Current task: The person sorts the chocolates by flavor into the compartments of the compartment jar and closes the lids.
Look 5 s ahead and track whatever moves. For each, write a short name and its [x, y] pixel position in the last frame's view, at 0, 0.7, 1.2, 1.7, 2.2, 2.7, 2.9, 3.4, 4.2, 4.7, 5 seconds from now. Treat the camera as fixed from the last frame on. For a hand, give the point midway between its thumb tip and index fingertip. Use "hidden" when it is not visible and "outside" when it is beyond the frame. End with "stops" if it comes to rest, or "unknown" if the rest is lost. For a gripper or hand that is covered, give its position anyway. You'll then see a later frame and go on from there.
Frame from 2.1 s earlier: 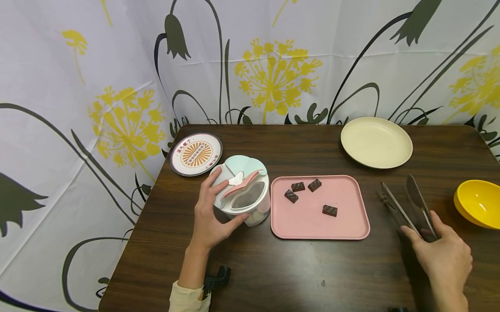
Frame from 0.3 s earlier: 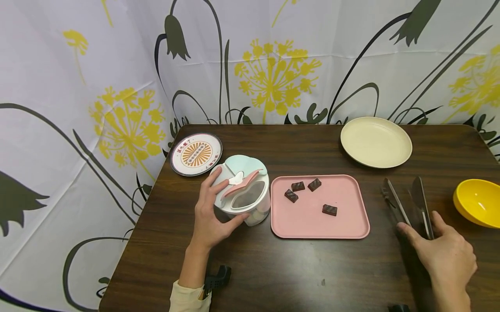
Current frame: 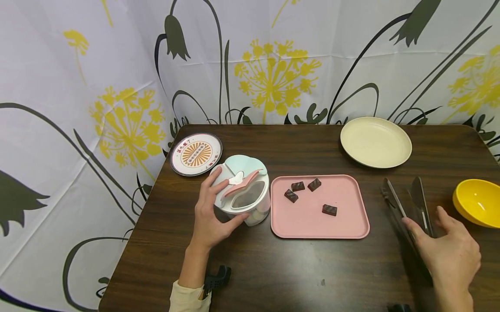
right hand: [409, 212] [327, 192] [270, 186] [246, 183] [247, 184] [251, 190] [251, 191] [251, 192] [253, 183] stops

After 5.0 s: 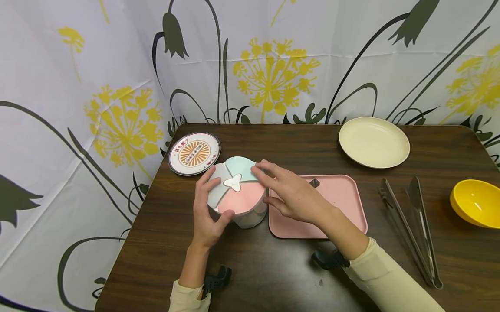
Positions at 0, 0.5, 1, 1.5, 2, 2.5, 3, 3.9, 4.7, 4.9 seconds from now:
left hand: [219, 192] [204, 190] [237, 195] [231, 200] [233, 201] [233, 202] [225, 197] [217, 192] stops
right hand: [248, 186] [252, 188] [246, 197] [242, 195] [244, 200] [246, 200] [240, 196] [243, 186] [325, 185] [359, 190]

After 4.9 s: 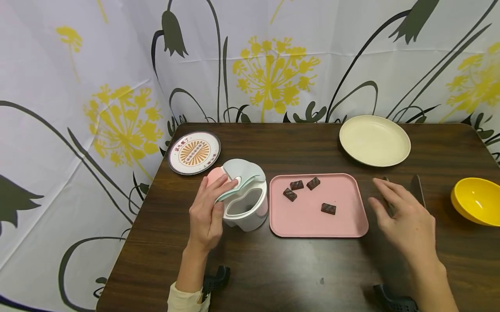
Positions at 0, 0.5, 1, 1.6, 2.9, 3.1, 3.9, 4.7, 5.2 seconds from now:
metal tongs: [416, 204] [416, 204] [418, 224] [422, 223] [371, 223] [372, 223] [366, 212] [317, 212] [296, 208]
dark chocolate piece: [328, 209] [328, 209] [328, 209] [328, 209] [329, 208] [329, 207] [325, 195] [262, 202] [245, 204]
right hand: [360, 188] [403, 207] [400, 214] [401, 215] [351, 219] [352, 218] [350, 213] [299, 208] [278, 207]

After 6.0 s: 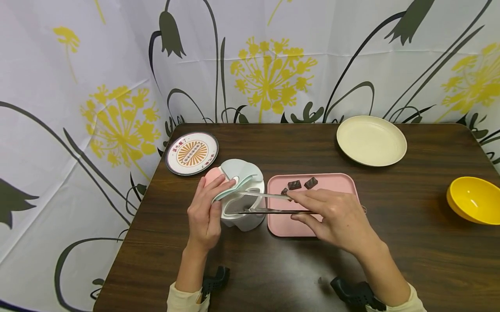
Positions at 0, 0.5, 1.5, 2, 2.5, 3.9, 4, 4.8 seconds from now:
metal tongs: [295, 205] [309, 198] [322, 203] [324, 202] [326, 199] [296, 205] stops
dark chocolate piece: [286, 193] [286, 193] [286, 193] [289, 192] [289, 186] [242, 202] stops
right hand: [279, 205] [296, 200] [308, 204] [311, 202] [313, 199] [281, 206] stops

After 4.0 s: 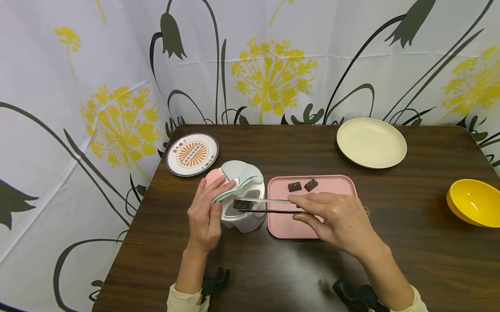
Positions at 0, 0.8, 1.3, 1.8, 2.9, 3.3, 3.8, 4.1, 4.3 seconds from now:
metal tongs: [296, 206] [299, 205] [306, 201] [332, 193] [348, 195] [352, 194] [345, 193] [322, 203] [306, 208]
dark chocolate piece: [311, 185] [311, 185] [311, 185] [311, 185] [312, 184] [314, 180] [295, 178] [267, 192] [252, 199]
right hand: [281, 208] [284, 205] [290, 202] [314, 193] [333, 201] [335, 195] [326, 193] [305, 203] [289, 207]

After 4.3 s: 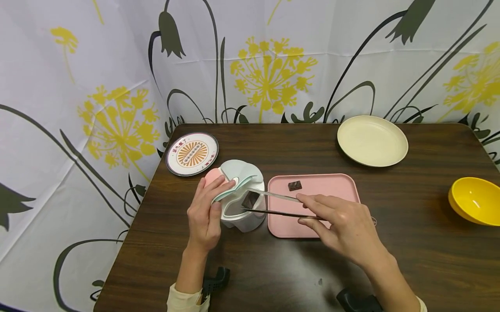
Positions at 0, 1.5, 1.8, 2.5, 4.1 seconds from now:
metal tongs: [305, 208] [328, 198] [328, 197] [327, 197] [332, 188]
dark chocolate piece: [295, 185] [295, 185] [295, 185] [295, 185] [283, 170]
right hand: [289, 207] [310, 198] [312, 197] [312, 196] [317, 189]

